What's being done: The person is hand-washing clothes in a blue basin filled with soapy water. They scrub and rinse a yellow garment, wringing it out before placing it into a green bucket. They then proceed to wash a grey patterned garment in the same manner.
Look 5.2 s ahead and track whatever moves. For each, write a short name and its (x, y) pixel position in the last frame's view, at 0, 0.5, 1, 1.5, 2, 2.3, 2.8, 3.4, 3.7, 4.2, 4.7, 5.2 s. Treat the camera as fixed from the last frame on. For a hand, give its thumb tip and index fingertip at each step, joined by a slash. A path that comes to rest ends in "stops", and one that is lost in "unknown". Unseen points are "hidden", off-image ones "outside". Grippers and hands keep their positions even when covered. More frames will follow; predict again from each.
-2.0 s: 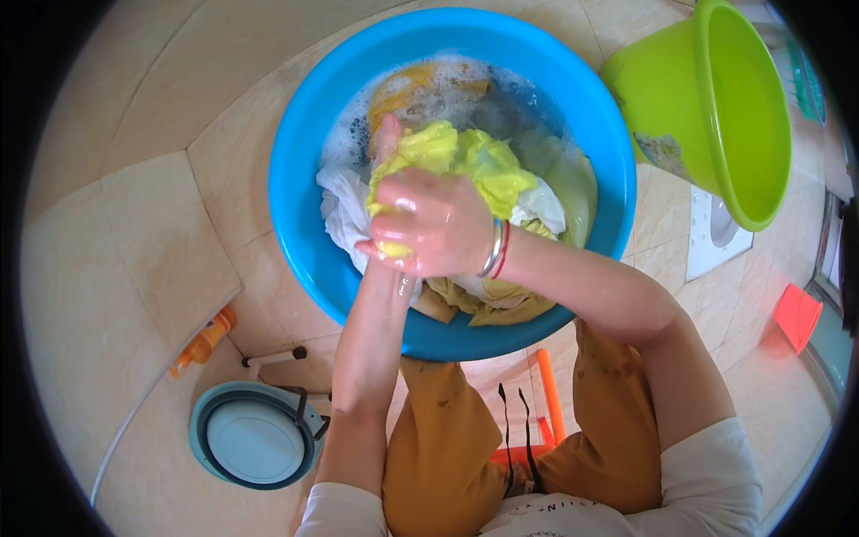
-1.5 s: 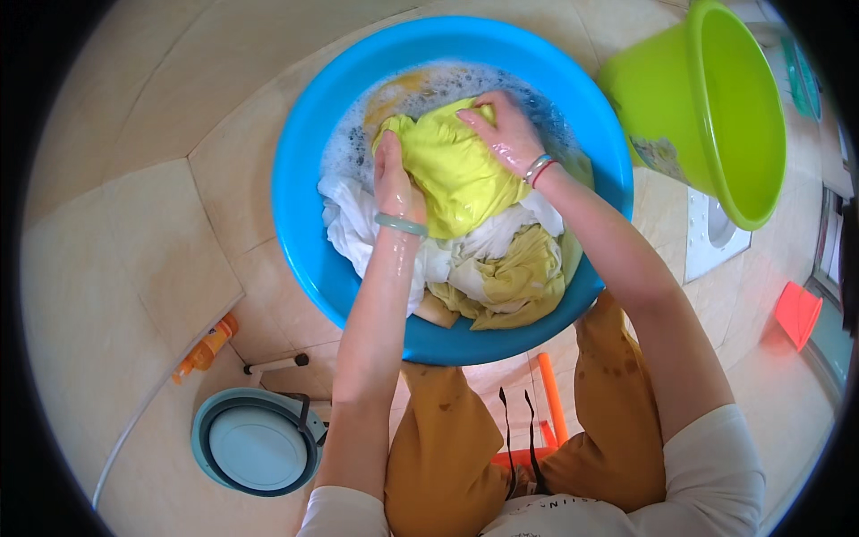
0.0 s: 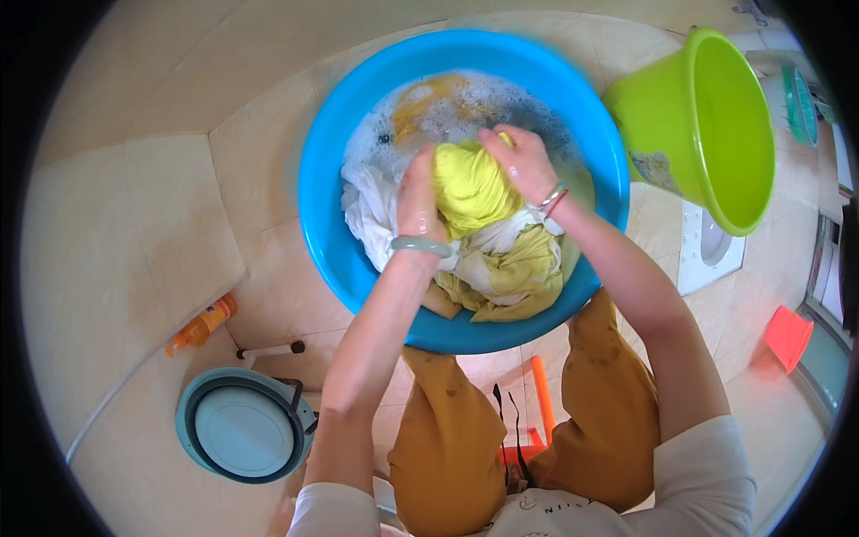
bright yellow garment: (474, 184) (473, 113) (475, 185) (461, 192) (466, 193) (492, 206) (489, 199) (508, 201) (551, 275) hidden (470, 167) (467, 150)
left hand: (425, 142)/(439, 142) (356, 130)/(374, 25) (449, 275)/(475, 259) (411, 181)/(417, 165) (383, 181)/(399, 166) (387, 188)/(396, 178) (446, 250)/(458, 211) (458, 236)/(457, 224) (438, 238)/(438, 185) unknown
right hand: (486, 140)/(486, 138) (640, 129)/(631, 104) (542, 253)/(540, 245) (471, 155)/(462, 145) (549, 203)/(551, 193) (578, 201)/(589, 189) (522, 205)/(532, 201) (527, 165)/(523, 154) (705, 86)/(676, 36) unknown

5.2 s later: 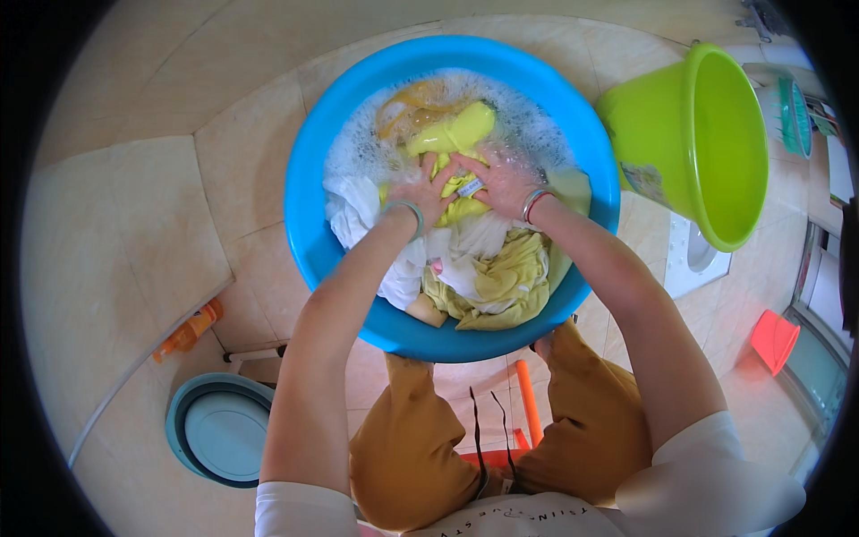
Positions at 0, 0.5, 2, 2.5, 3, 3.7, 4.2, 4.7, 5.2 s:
bright yellow garment: (454, 154) (461, 138) (461, 197) (461, 93) (491, 154) (511, 309) (541, 217) (531, 189) (519, 249)
left hand: (452, 198)/(449, 169) (416, 197)/(420, 184) (469, 114)/(437, 88) (137, 3)/outside (423, 156)/(503, 157) (465, 266)/(542, 227) (582, 291)/(578, 244) (575, 248)/(539, 215) (466, 199)/(513, 171)
right hand: (475, 196)/(458, 162) (497, 169)/(484, 143) (482, 207)/(536, 63) (481, 153)/(503, 110) (523, 173)/(534, 136) (606, 324)/(561, 245) (525, 142)/(496, 155) (489, 157)/(489, 124) (488, 220)/(491, 157)

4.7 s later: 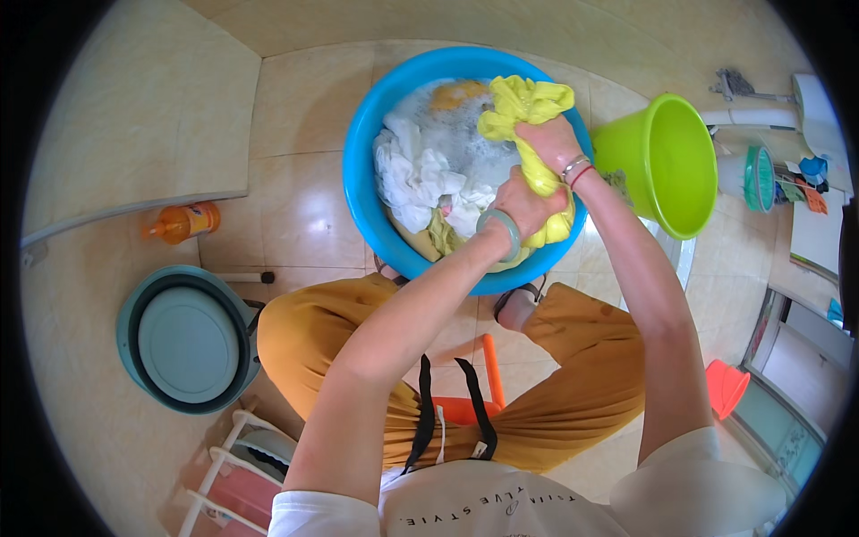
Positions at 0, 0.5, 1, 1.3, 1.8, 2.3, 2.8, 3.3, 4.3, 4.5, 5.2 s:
bright yellow garment: (536, 154) (522, 187) (535, 189) (530, 201) (530, 199) (525, 194) (528, 181) (521, 203) (544, 191) (530, 183) (538, 150)
left hand: (561, 194)/(537, 177) (505, 129)/(527, 139) (519, 127)/(560, 146) (530, 149)/(553, 180) (526, 170)/(519, 186) (508, 166)/(505, 186) (495, 149)/(519, 152) (539, 138)/(540, 136) (592, 185)/(581, 156) (566, 193)/(546, 163) (558, 139)/(553, 117)
right hand: (514, 127)/(516, 111) (509, 157)/(513, 131) (586, 127)/(536, 123) (545, 115)/(515, 106) (502, 124)/(502, 132) (524, 119)/(518, 137) (591, 117)/(533, 121) (540, 106)/(534, 93) (544, 109)/(536, 123) (524, 120)/(521, 134) (603, 147)/(588, 111)

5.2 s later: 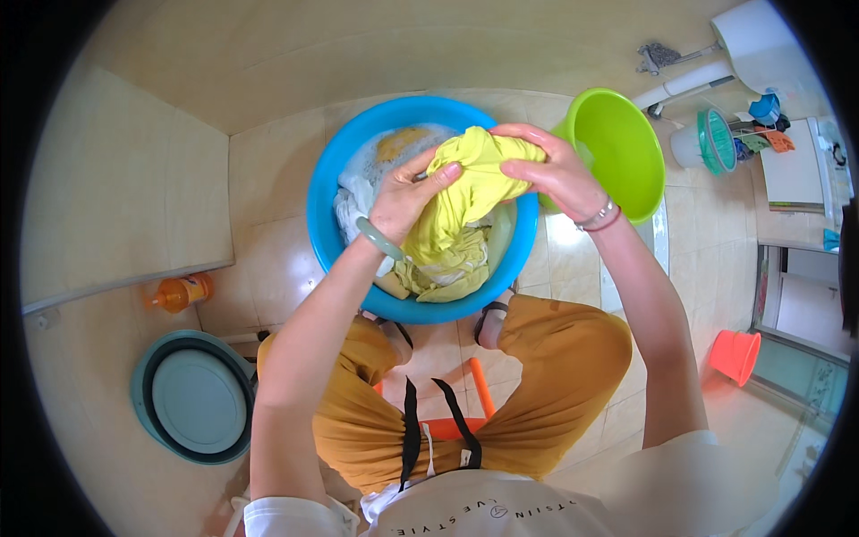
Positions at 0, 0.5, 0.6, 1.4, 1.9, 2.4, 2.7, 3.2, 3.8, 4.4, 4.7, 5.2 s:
bright yellow garment: (467, 181) (497, 146) (501, 144) (631, 117) (702, 150) (617, 180) (589, 179) (589, 179) hidden hidden hidden hidden
white garment: (360, 208) (360, 208) (360, 208) (360, 208) (360, 208) (360, 208) (360, 208) (360, 208) (386, 216) (382, 213) (386, 224) (384, 230)
left hand: (466, 169)/(465, 150) (452, 110)/(448, 98) (463, 95)/(458, 77) (658, 60)/(630, 52) (720, 93)/(716, 94) (650, 140)/(627, 144) (610, 129)/(600, 139) (417, 178)/(421, 185) (401, 213)/(384, 187) (353, 211)/(353, 197) (361, 244)/(363, 214) (400, 258)/(384, 255)
right hand: (505, 165)/(493, 136) (591, 153)/(582, 150) (606, 150)/(609, 149) (739, 145)/(712, 125) (762, 166)/(755, 154) (651, 167)/(645, 169) (627, 153)/(609, 149) (437, 187)/(428, 188) (418, 206)/(424, 209) (394, 232)/(396, 231) (424, 232)/(425, 217) (459, 251)/(468, 252)

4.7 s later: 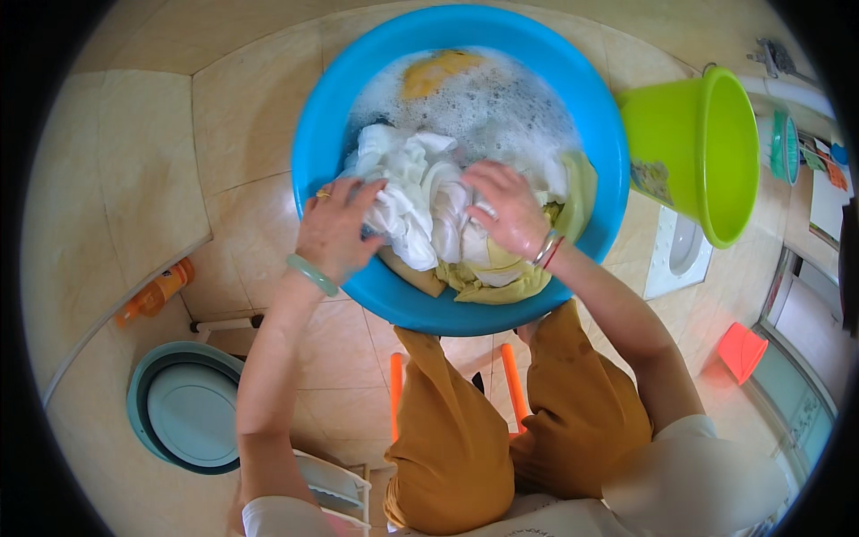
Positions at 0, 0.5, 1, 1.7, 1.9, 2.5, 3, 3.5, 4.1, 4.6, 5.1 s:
grey patterned garment: hidden hidden (467, 142) (536, 166) (556, 165) (474, 125) (467, 141) (476, 147) (465, 151) (457, 143) (472, 154)
white garment: (413, 195) (408, 202) (390, 192) stops
left hand: (376, 228)/(377, 182) (431, 240)/(407, 233) (423, 149)/(422, 110) (451, 167)/(457, 131) (464, 100)/(482, 104) (463, 137)/(424, 98) (448, 114)/(456, 115) (452, 124)/(471, 115) (432, 115)/(440, 118) (444, 126)/(435, 117) (445, 135)/(457, 125)
right hand: (469, 207)/(471, 186) (514, 236)/(526, 237) (488, 127)/(491, 104) (589, 144)/(569, 141) (653, 152)/(614, 124) (507, 139)/(515, 103) (479, 135)/(475, 115) (416, 222)/(418, 195) (469, 128)/(475, 126) (483, 137)/(484, 123) (406, 235)/(409, 213)

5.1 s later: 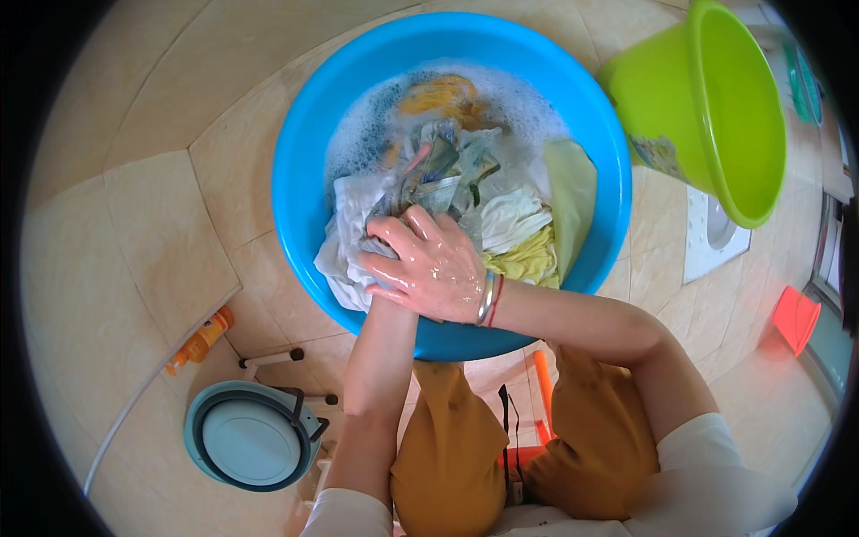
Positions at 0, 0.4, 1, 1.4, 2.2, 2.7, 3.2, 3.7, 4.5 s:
grey patterned garment: (440, 181) (427, 176) (430, 133) (434, 157) (414, 170) (431, 144) (421, 172) (425, 180) (459, 153)
left hand: (414, 165)/(429, 148) (401, 152)/(418, 136) (420, 157)/(404, 125) (405, 143)/(422, 134) (387, 149)/(406, 134) (406, 154)/(390, 133) (411, 144)/(430, 135) unknown
right hand: (382, 281)/(376, 262) (382, 229)/(398, 225) (473, 153)/(461, 121) (428, 158)/(428, 146) (380, 199)/(394, 191) (469, 147)/(463, 107) (440, 200)/(426, 181) (392, 256)/(381, 242) (499, 154)/(486, 136)

